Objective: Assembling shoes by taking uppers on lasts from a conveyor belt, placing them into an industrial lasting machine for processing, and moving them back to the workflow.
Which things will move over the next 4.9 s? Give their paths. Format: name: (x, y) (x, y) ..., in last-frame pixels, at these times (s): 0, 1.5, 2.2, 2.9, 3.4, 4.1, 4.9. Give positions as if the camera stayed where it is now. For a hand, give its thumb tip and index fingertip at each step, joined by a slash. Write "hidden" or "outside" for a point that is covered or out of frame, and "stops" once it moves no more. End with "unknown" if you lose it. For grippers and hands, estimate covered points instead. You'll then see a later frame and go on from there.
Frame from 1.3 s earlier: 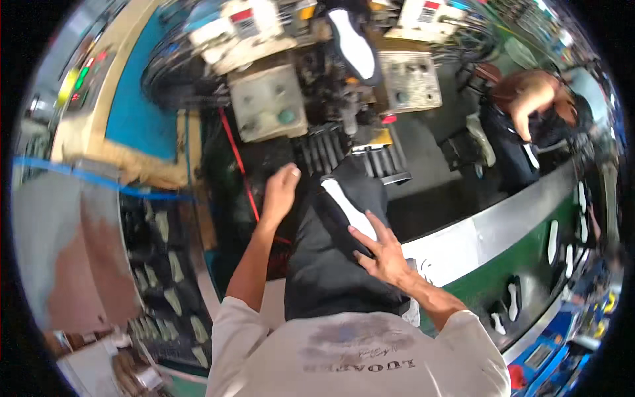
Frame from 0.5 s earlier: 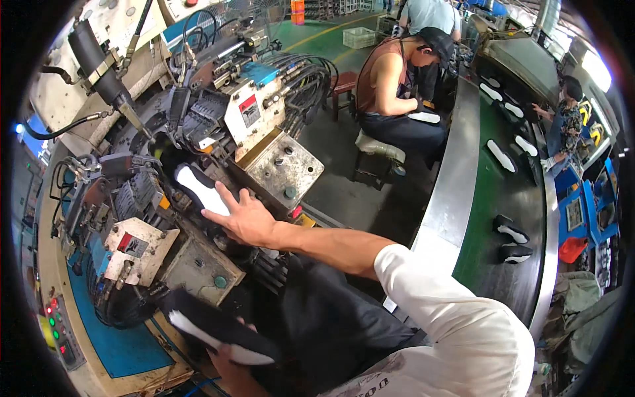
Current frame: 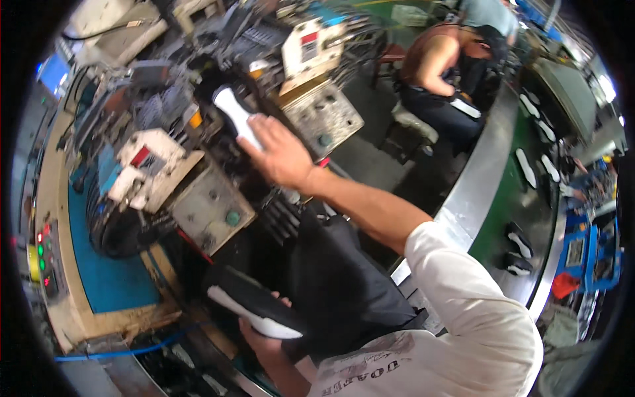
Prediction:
black shoe on last with white insole: (254, 304) (282, 396) hidden hidden hidden hidden hidden
black shoe on last with white insole: (238, 119) (216, 92) stops
black shoe on last with white insole: (517, 264) (517, 264) (517, 264) (517, 264) (517, 272) (476, 306) (343, 325)
left hand: (237, 315)/(263, 293) outside outside (313, 306)/(311, 290) (268, 327)/(266, 316) (408, 285)/(411, 275) (357, 334)/(332, 306)
right hand: (256, 158)/(242, 136) (313, 246)/(307, 239) (330, 250)/(321, 244) (508, 283)/(515, 270) (512, 279)/(515, 259) (469, 303)/(474, 301) (357, 314)/(345, 286)

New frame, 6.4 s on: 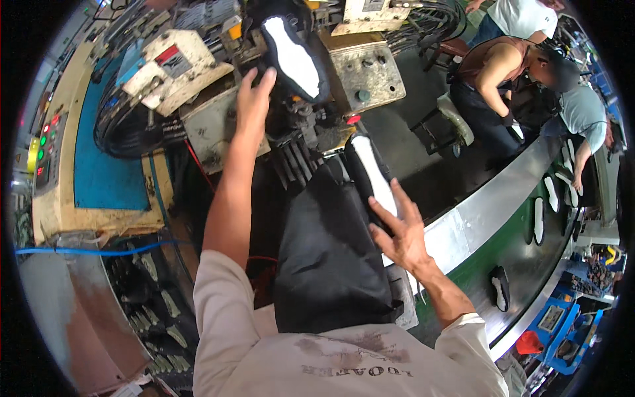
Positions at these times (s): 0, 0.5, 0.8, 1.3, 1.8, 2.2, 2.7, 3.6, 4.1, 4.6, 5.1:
black shoe on last with white insole: (292, 58) (232, 162) (231, 239) (254, 237) (281, 216) (280, 213) (238, 309) hidden hidden hidden hidden
black shoe on last with white insole: (373, 179) (288, 38) (282, 44) (273, 37) (257, 3) outside outside (276, 6) stops
black shoe on last with white insole: (500, 288) (500, 288) (500, 288) (500, 288) (500, 288) (500, 288) (500, 288) (500, 288) (491, 292) (477, 302) (438, 272)
left hand: (267, 76)/(266, 75) (233, 177)/(237, 155) (236, 255)/(236, 227) (234, 242)/(270, 229) (267, 213)/(291, 211) (268, 218)/(285, 207) (233, 311)/(227, 311) (240, 290)/(231, 278) (259, 256)/(256, 235) (289, 252)/(288, 232) (416, 241)/(419, 217)
right hand: (372, 229)/(368, 202) (291, 91)/(278, 61) (279, 90)/(273, 61) (279, 68)/(271, 45) (257, 20)/(254, 7) (261, 12)/outside (324, 185)/(321, 173) (431, 269)/(433, 263) (482, 305)/(498, 288) (463, 312)/(484, 305) (428, 285)/(439, 270)

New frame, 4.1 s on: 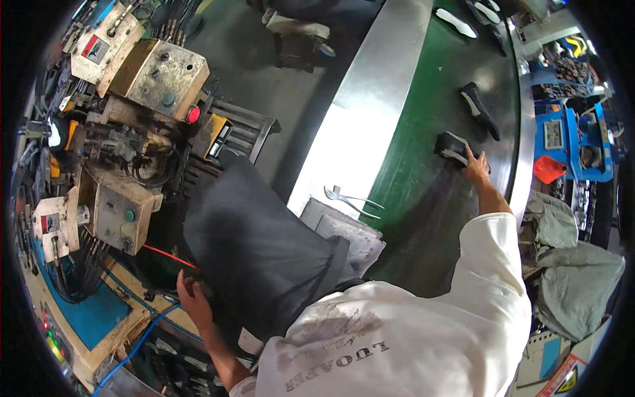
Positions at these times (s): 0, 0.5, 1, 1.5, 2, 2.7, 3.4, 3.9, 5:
black shoe on last with white insole: (53, 133) (53, 133) (53, 133) (53, 133) (53, 133) (53, 133) (53, 133) (53, 133) (154, 296)
black shoe on last with white insole: (459, 152) (451, 172) (344, 188) (171, 280) (200, 291) (169, 277) (180, 261) (155, 141) (70, 170)
left hand: (195, 286)/(181, 272) (204, 269)/(193, 254) (266, 183)/(254, 157) (165, 266)/(151, 248) (243, 288)/(195, 257) (163, 254)/(146, 229) (175, 246)/(179, 239) (179, 175)/(179, 177) (159, 302)/(173, 274)
right hand: (463, 170)/(467, 142) (446, 190)/(464, 168) (351, 204)/(365, 175) (244, 258)/(213, 213) (263, 247)/(229, 224) (228, 258)/(198, 212) (246, 269)/(220, 261) (229, 170)/(205, 148) (111, 185)/(85, 170)

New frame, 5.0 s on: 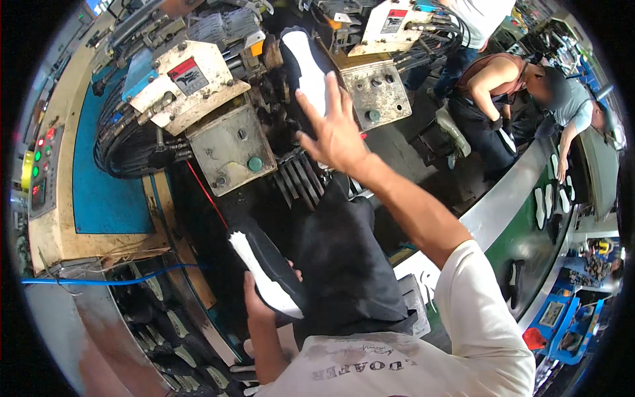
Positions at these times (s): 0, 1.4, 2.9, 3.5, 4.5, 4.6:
black shoe on last with white insole: (266, 271) (305, 252) outside hidden hidden hidden
left hand: (244, 272)/(278, 257) (288, 252)/(309, 247) outside (258, 321)/(258, 310) (299, 298)/(299, 292) (301, 296)/(301, 290)
right hand: (302, 134)/(298, 92) (269, 112)/(268, 71) (343, 216)/(342, 210) (482, 283)/(480, 284) (399, 361)/(413, 371) (398, 362)/(413, 371)

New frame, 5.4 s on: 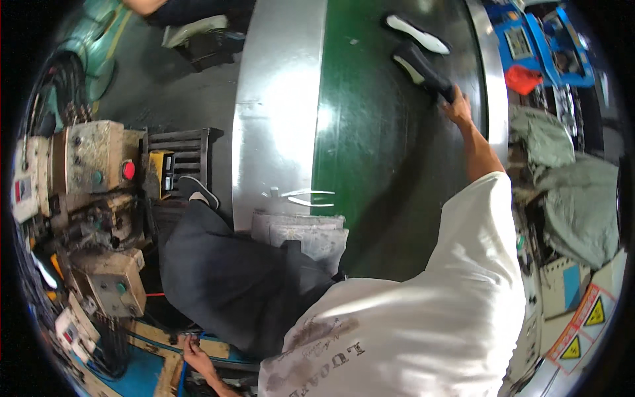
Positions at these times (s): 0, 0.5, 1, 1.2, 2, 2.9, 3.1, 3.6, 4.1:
black shoe on last with white insole: (425, 72) (411, 93) (246, 219) (180, 310) (165, 339) (176, 334) (167, 339) (173, 334) (167, 314)
left hand: (192, 336)/(192, 330) (198, 342)/(198, 338) (167, 212)/(176, 193) (135, 252)/(143, 234) (164, 320)/(146, 312) (200, 331)/(173, 326) (189, 329)/(169, 324) (164, 298)/(164, 290) (159, 290)/(161, 283)
right hand: (448, 103)/(464, 83) (418, 122)/(427, 117) (300, 239)/(293, 196) (215, 302)/(217, 254) (215, 306)/(183, 272) (222, 279)/(179, 266) (213, 282)/(169, 271) (220, 320)/(180, 318) (215, 308)/(191, 307)

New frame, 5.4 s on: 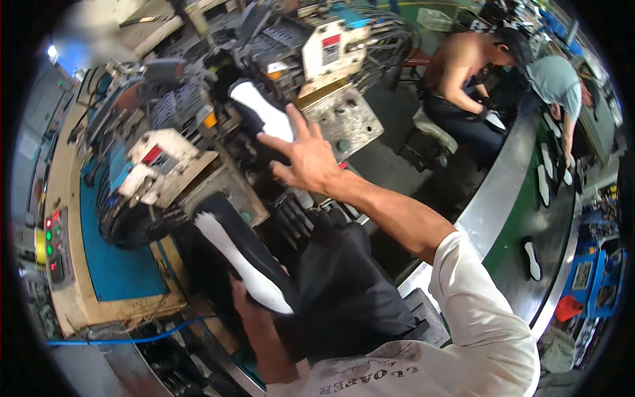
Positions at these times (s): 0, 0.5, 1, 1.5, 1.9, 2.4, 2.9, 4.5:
black shoe on last with white insole: (244, 256) (289, 296) (295, 294) (294, 288) (301, 278) (294, 292) (301, 290) outside
black shoe on last with white insole: (262, 112) (258, 142) (277, 141) (271, 131) (254, 146) (243, 115) (226, 91) hidden
left hand: (234, 281)/(247, 253) (287, 305)/(276, 293) (293, 300)/(277, 290) (291, 298)/(277, 289) (298, 289)/(279, 283) (291, 299)/(277, 290) (300, 299)/(280, 286) outside
right hand: (279, 167)/(262, 139) (288, 201)/(283, 160) (304, 200)/(303, 189) (295, 190)/(297, 177) (277, 177)/(267, 150) (259, 153)/(243, 124) (233, 126)/(220, 97) outside

